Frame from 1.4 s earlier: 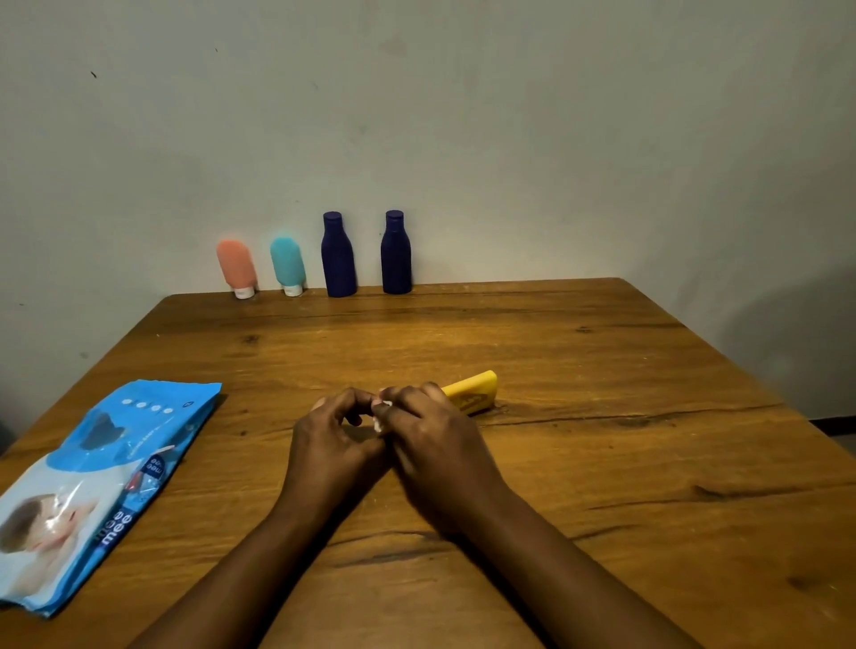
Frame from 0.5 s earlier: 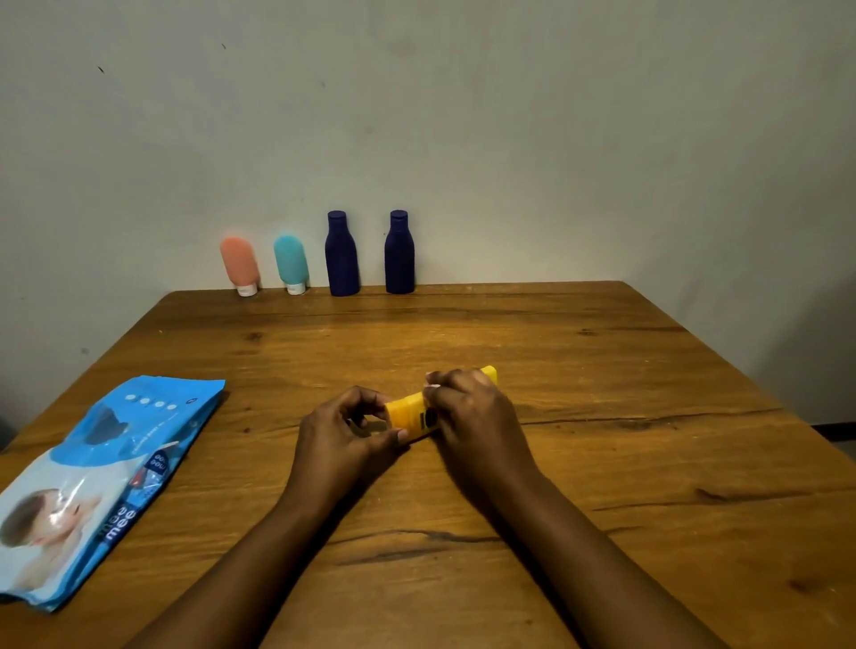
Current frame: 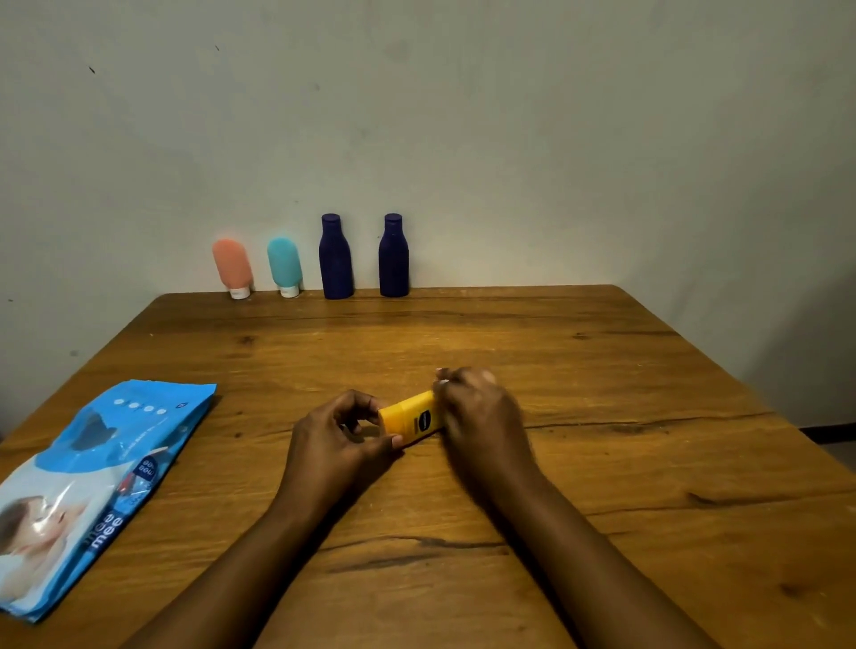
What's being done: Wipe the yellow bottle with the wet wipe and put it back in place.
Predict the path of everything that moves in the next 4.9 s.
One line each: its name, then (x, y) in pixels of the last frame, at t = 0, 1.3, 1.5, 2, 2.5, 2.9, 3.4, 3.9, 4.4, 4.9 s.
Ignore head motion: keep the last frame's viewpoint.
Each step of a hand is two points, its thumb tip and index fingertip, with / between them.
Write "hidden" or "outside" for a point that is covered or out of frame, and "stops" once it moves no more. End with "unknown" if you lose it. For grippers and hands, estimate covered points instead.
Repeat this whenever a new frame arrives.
yellow lotion bottle: (425, 413) (423, 424) (423, 424) (417, 418) (420, 420) (425, 417) (426, 417) (426, 416) (405, 422) (414, 420)
white wet wipe: (441, 381) (486, 379) (450, 390) (447, 398) (444, 406) hidden hidden hidden (421, 426) (421, 413)
left hand: (405, 445)/(390, 413) (373, 461)/(356, 399) (384, 475)/(368, 404) (394, 461)/(374, 406) (396, 457)/(371, 403) (396, 455)/(372, 399) (396, 455)/(372, 401) (398, 454)/(374, 401) (396, 451)/(372, 398) (395, 442)/(368, 393)
right hand: (440, 400)/(430, 377) (492, 373)/(485, 357) (457, 388)/(446, 372) (423, 416)/(413, 411) (448, 406)/(437, 390) (474, 401)/(465, 406) (469, 408)/(463, 405) (454, 408)/(447, 410) (427, 400)/(417, 393) (424, 408)/(410, 398)

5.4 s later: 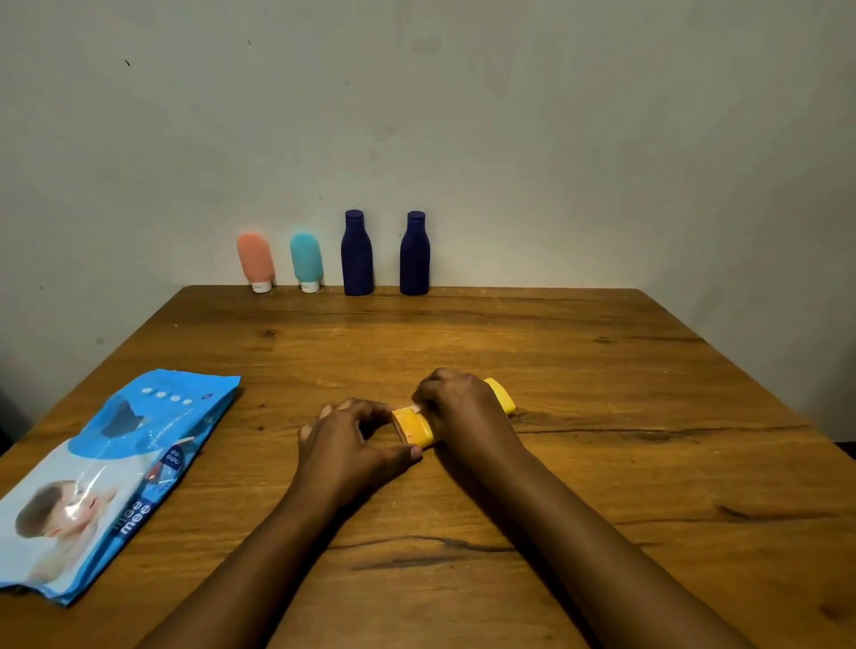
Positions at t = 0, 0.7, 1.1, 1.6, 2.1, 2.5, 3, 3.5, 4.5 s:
yellow lotion bottle: (425, 423) (433, 426) (458, 422) (456, 421) (454, 421) (438, 424) (463, 424) (479, 399) (470, 399)
white wet wipe: (417, 407) (459, 396) (482, 390) (483, 391) (480, 388) (493, 383) (511, 378) (402, 412) (419, 405)
left hand: (421, 441)/(394, 401) (425, 448)/(398, 400) (425, 449)/(397, 404) (426, 448)/(397, 407) (425, 448)/(395, 407) (424, 446)/(396, 407) (422, 424)/(395, 395) (420, 444)/(409, 415) (423, 447)/(409, 417)
right hand: (419, 402)/(406, 385) (428, 414)/(414, 387) (489, 386)/(477, 381) (492, 387)/(481, 378) (490, 389)/(478, 378) (438, 404)/(430, 386) (518, 373)/(509, 364) (406, 432)/(396, 403) (421, 420)/(413, 391)

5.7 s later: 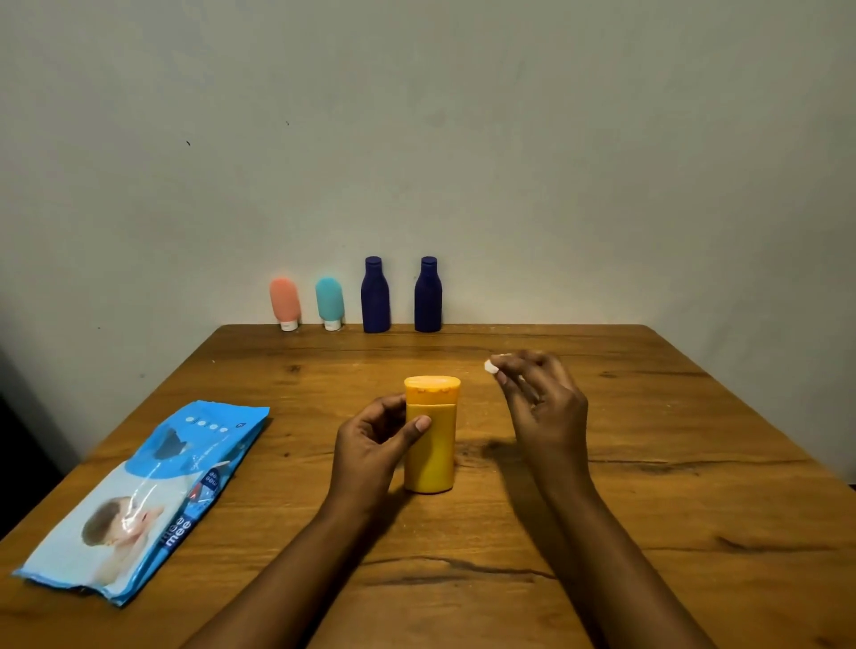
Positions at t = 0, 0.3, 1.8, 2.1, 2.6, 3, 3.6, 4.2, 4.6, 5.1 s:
yellow lotion bottle: (431, 435) (429, 439) (433, 436) (434, 435) (432, 435) (403, 441) (416, 460) (419, 415) (412, 402) (409, 403)
white wet wipe: (492, 365) (423, 394) (434, 359) (459, 388) (463, 383) (457, 400) (472, 420) (434, 385) (456, 351) (450, 348)
left hand: (427, 421)/(418, 397) (420, 419)/(420, 398) (423, 420)/(424, 398) (424, 418)/(422, 395) (420, 421)/(418, 400) (390, 425)/(358, 394) (419, 484)/(435, 427) (439, 439)/(426, 382) (430, 427)/(417, 372) (428, 426)/(413, 372)
right hand: (501, 374)/(494, 354) (436, 420)/(424, 396) (449, 354)/(428, 341) (471, 384)/(449, 374) (476, 386)/(455, 376) (463, 399)/(451, 392) (475, 424)/(467, 413) (451, 397)/(434, 373) (468, 356)/(451, 335) (458, 349)/(440, 331)

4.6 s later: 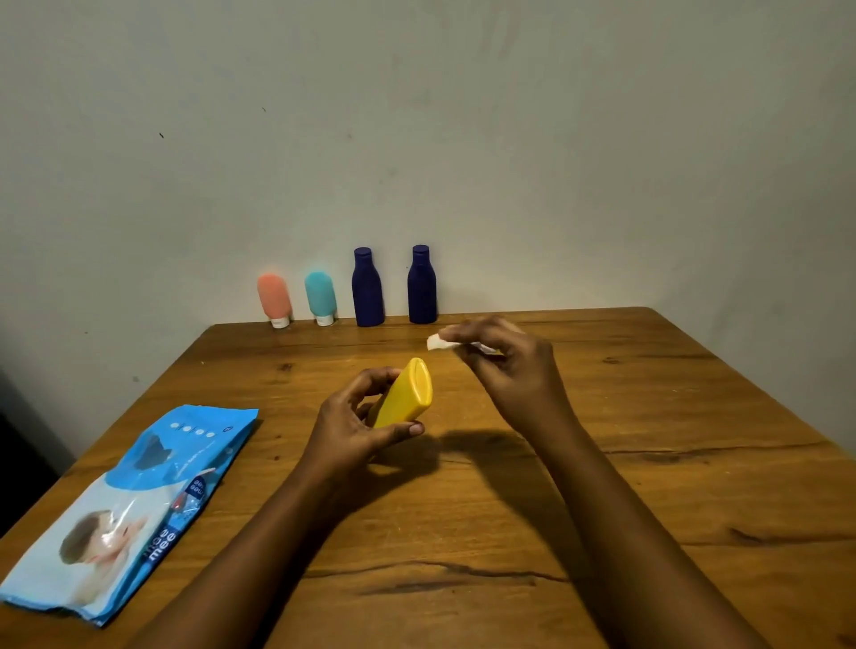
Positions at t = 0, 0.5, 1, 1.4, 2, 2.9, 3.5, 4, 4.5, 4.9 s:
yellow lotion bottle: (401, 400) (399, 401) (396, 393) (389, 403) (399, 471) (425, 361) (475, 290) stops
white wet wipe: (445, 344) (439, 342) (435, 346) (426, 396) (453, 404) (536, 375) (544, 329) (539, 327) (540, 327) (519, 373)
left hand: (421, 426)/(406, 367) (418, 425)/(402, 368) (416, 420)/(398, 364) (409, 406)/(395, 369) (413, 419)/(413, 432) (398, 373)/(413, 319) (469, 263)/(497, 259) (469, 262)/(500, 258) (462, 263)/(516, 247) (393, 386)/(395, 377)
right hand: (458, 349)/(439, 327) (447, 342)/(428, 324) (436, 346)/(418, 326) (431, 387)/(409, 377) (450, 412)/(445, 394) (530, 380)/(534, 363) (540, 329)/(547, 315) (535, 329)/(539, 313) (537, 329)/(543, 312) (511, 379)/(514, 361)

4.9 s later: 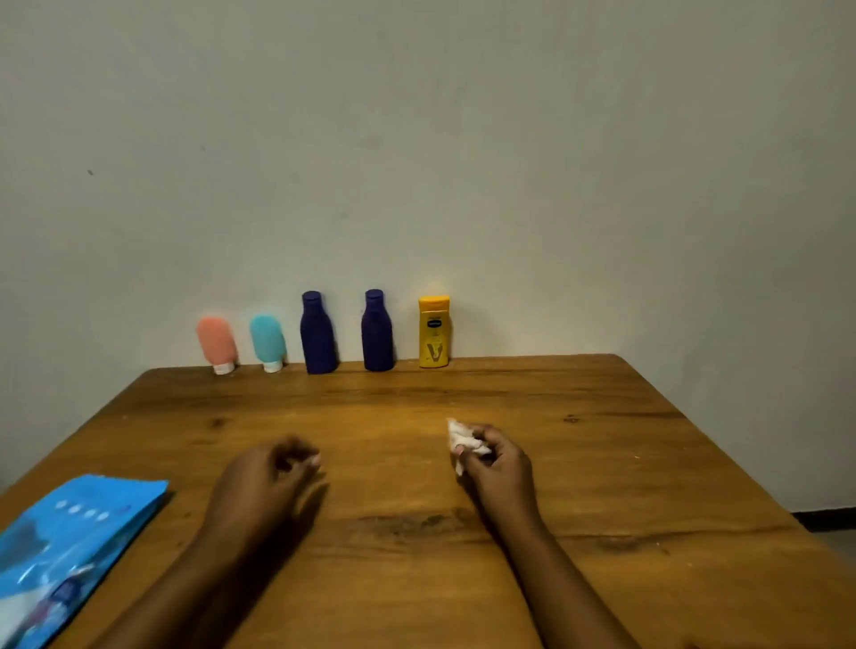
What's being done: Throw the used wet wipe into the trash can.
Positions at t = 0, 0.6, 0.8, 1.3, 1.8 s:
white wet wipe: (465, 440) (375, 567) (370, 576) (360, 572) (10, 452)
left hand: (321, 458)/(324, 448) (282, 597)/(286, 574) (290, 601)/(293, 568) (286, 612)/(291, 582) outside
right hand: (457, 447)/(460, 428) (363, 581)/(375, 544) (362, 590)/(368, 557) (352, 592)/(361, 566) outside/(10, 444)

